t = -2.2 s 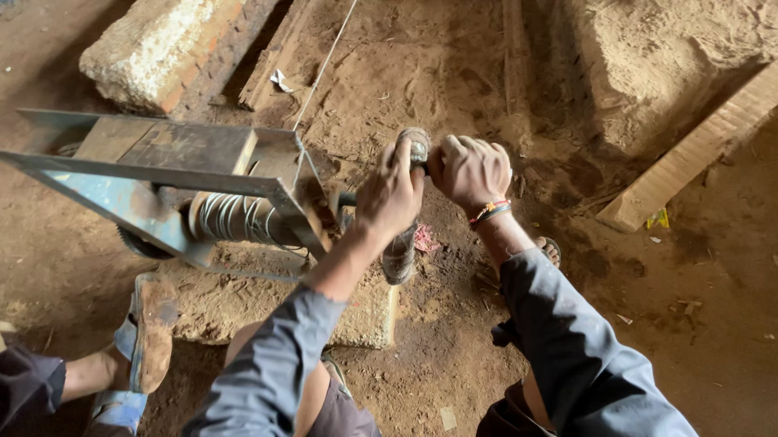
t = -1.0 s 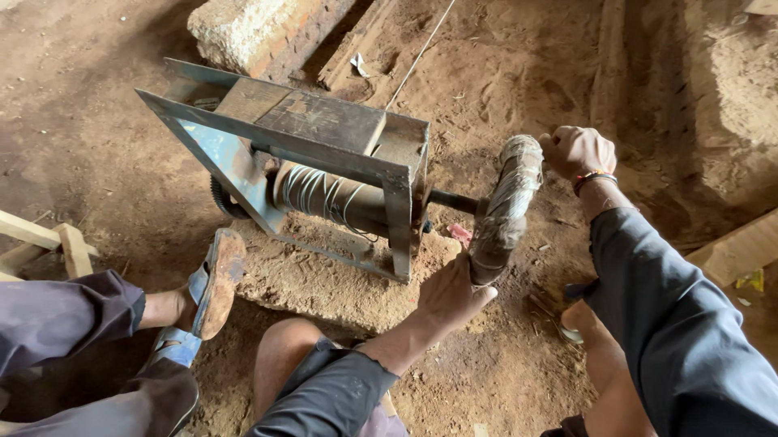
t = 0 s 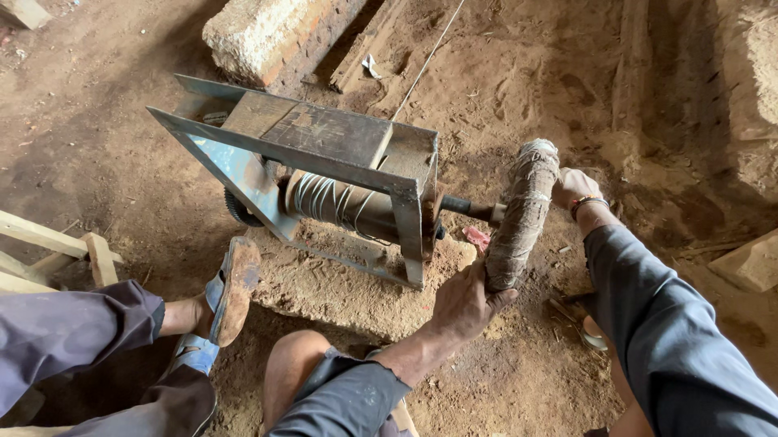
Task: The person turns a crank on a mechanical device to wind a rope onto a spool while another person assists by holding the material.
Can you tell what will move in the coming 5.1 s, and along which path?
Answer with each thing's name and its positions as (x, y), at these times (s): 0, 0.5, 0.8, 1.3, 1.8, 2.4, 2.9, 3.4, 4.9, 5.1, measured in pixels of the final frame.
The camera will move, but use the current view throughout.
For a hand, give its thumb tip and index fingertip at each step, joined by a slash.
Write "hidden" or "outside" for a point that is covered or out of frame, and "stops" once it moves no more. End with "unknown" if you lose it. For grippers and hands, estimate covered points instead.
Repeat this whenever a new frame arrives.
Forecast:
cloth-wrapped crank wheel with handle: (523, 214) (524, 211) (523, 213) (513, 217) (509, 220) (504, 216) (508, 225) (511, 231) (500, 217) (491, 215)
left hand: (516, 292)/(491, 256) (522, 278)/(499, 258) (529, 248)/(500, 223) (515, 231)/(498, 207) (510, 251)/(494, 210) (515, 233)/(521, 192) (523, 208)/(526, 156) (525, 173)/(522, 127) (522, 150)/(511, 151) (512, 131)/(510, 140)
right hand: (561, 184)/(561, 185) (539, 203)/(550, 206) (538, 225)/(543, 232) (519, 244)/(527, 257) (509, 260)/(510, 283) (509, 274)/(519, 296) (513, 286)/(528, 307) (523, 296)/(529, 289) (545, 209)/(553, 222) (539, 208)/(547, 223)

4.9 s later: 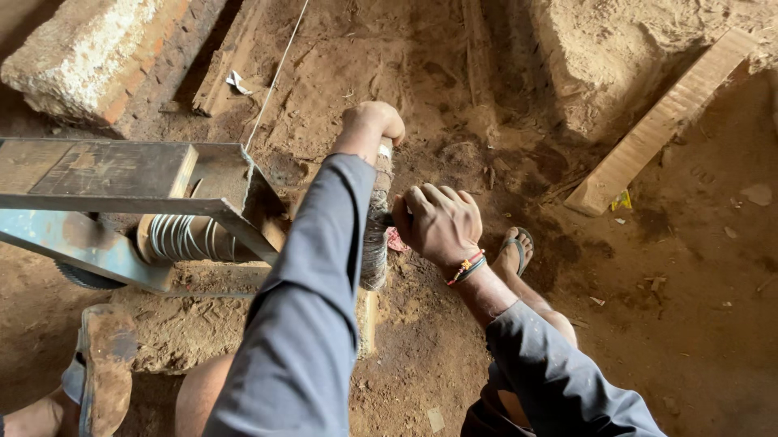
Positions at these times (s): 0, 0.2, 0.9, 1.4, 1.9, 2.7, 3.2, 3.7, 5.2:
cloth-wrapped crank wheel with handle: (378, 211) (367, 212) (369, 221) (378, 213) (383, 213) (400, 208) (406, 212) (401, 219) (392, 222)
left hand: (390, 141)/(382, 143) (373, 124)/(375, 133) (365, 276)/(342, 234) (368, 278)/(347, 235) (381, 290)/(362, 248) (404, 276)/(361, 234) (413, 226)/(372, 171) (406, 212)/(370, 155) (397, 222)/(360, 182)
right hand: (401, 196)/(415, 207) (397, 196)/(410, 208) (403, 158)/(419, 173) (402, 137)/(417, 146) (413, 131)/(424, 140) (422, 141)/(432, 144) (426, 179)/(434, 177) (425, 196)/(439, 208) (420, 249)/(428, 260)

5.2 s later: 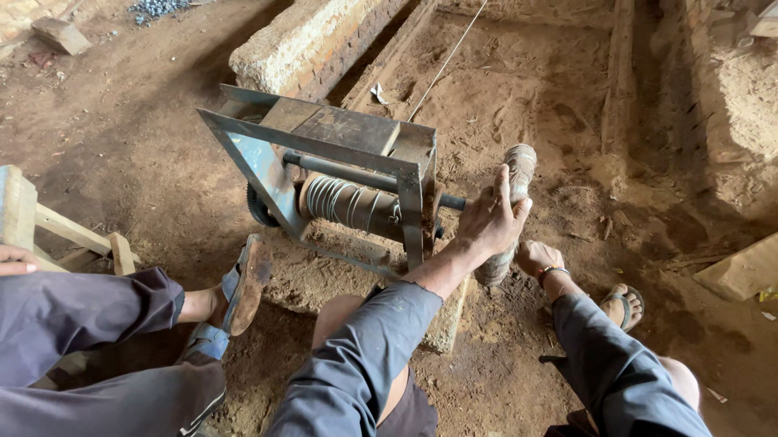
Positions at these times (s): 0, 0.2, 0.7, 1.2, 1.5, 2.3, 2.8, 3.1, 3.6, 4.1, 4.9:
left hand: (526, 202)/(498, 165) (525, 202)/(498, 165) (524, 225)/(500, 181) (527, 222)/(510, 172) (514, 204)/(509, 160) (524, 176)/(522, 139) (528, 161)/(523, 137) (530, 160)/(524, 147) (531, 149)/(519, 149) (503, 210)/(492, 183) (482, 255)/(469, 250)
right hand: (520, 250)/(524, 263) (514, 255)/(523, 272) (511, 259)/(520, 278) (506, 264)/(517, 286) (503, 265)/(512, 285) (519, 269)/(526, 265) (544, 247)/(548, 246) (550, 235)/(555, 243) (543, 199)/(553, 219) (540, 183)/(547, 200) (549, 150)/(559, 165)

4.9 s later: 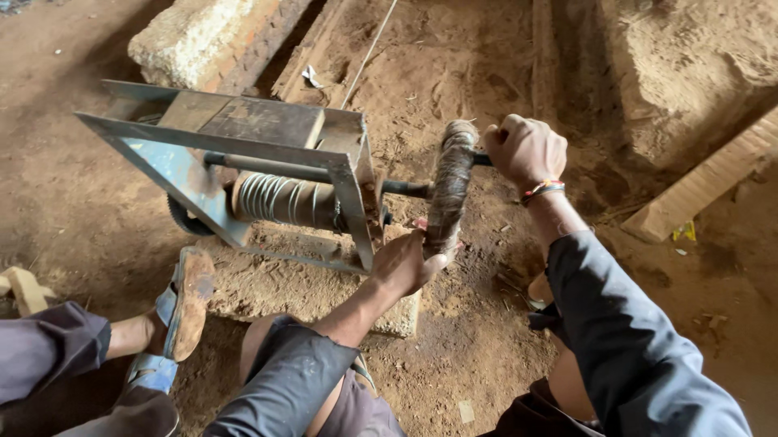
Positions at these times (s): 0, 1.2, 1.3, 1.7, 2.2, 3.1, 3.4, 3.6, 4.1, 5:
cloth-wrapped crank wheel with handle: (450, 193) (462, 191) (462, 190) (467, 186) (472, 186) (465, 192) (460, 197) (460, 195) (454, 193) (453, 197)
left hand: (439, 246)/(426, 240) (463, 265)/(442, 247) (464, 263)/(442, 248) (471, 251)/(447, 239) (479, 219)/(458, 215) (486, 167)/(467, 177) (489, 138)/(472, 174) (489, 129)/(473, 163) (476, 139)/(453, 140) (455, 198)/(433, 170)
right hand: (496, 128)/(507, 144) (510, 103)/(515, 115) (508, 104)/(514, 114) (505, 106)/(512, 112) (506, 117)/(512, 123) (486, 147)/(497, 157) (479, 169)/(490, 183) (478, 175)/(494, 200) (471, 201)/(476, 223) (463, 243)/(473, 260)

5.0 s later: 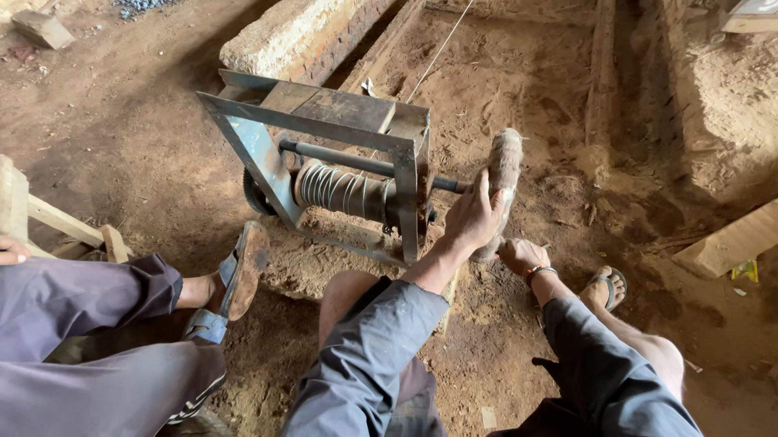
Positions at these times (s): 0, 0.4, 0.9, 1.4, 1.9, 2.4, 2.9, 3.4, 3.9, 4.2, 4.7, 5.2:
cloth-wrapped crank wheel with handle: (497, 194) (501, 190) (500, 187) (509, 185) (510, 185) (493, 186) (493, 177) (498, 183) (503, 183) (505, 181) (510, 185) (508, 192)
left hand: (501, 189)/(482, 164) (525, 216)/(504, 168) (508, 187)/(509, 142) (522, 160)/(525, 126) (519, 140)/(513, 134) (514, 116)/(513, 122) (485, 231)/(467, 189) (487, 252)/(470, 242) (494, 243)/(473, 245) (500, 239)/(481, 235) (509, 215)/(493, 212) (520, 178)/(504, 188)
right hand: (502, 241)/(510, 259) (501, 242)/(512, 264) (499, 250)/(515, 267) (522, 238)/(526, 239) (526, 200)/(532, 209) (528, 162)/(535, 179) (535, 125)/(547, 145) (539, 117)/(551, 128) (541, 119)/(551, 130) (540, 123)/(549, 133) (539, 136)/(549, 146) (536, 156)/(537, 156)

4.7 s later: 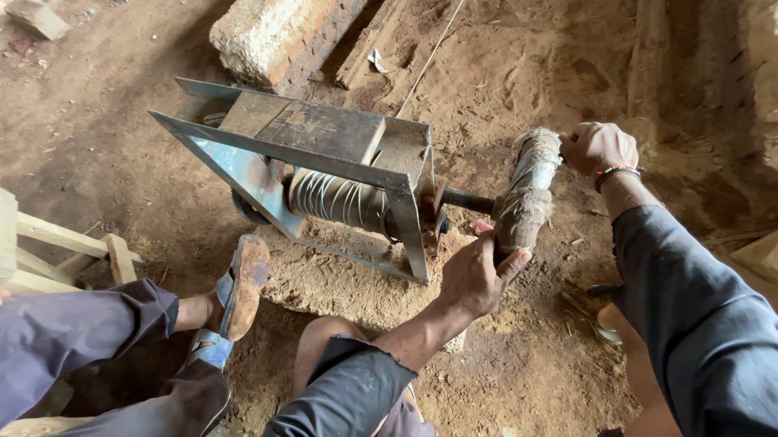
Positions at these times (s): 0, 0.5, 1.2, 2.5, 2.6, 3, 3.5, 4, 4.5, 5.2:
cloth-wrapped crank wheel with handle: (525, 204) (523, 211) (515, 213) (513, 215) (512, 213) (507, 212) (502, 212) (512, 216) (523, 217) (527, 209)
left hand: (522, 257)/(503, 244) (537, 213)/(517, 216) (532, 173)/(516, 193) (535, 236)/(495, 183) (533, 237)/(496, 184) (525, 232)/(498, 179) (517, 210)/(499, 155) (532, 198)/(514, 141) (542, 176)/(522, 130) (546, 150)/(532, 141)
right hand: (563, 139)/(575, 149) (559, 160)/(560, 159) (537, 201)/(551, 231) (522, 259)/(528, 277) (520, 262)/(528, 281) (512, 264)/(525, 290) (507, 273)/(516, 289) (518, 281)/(526, 296) (529, 303)/(542, 291) (535, 263)/(559, 258)

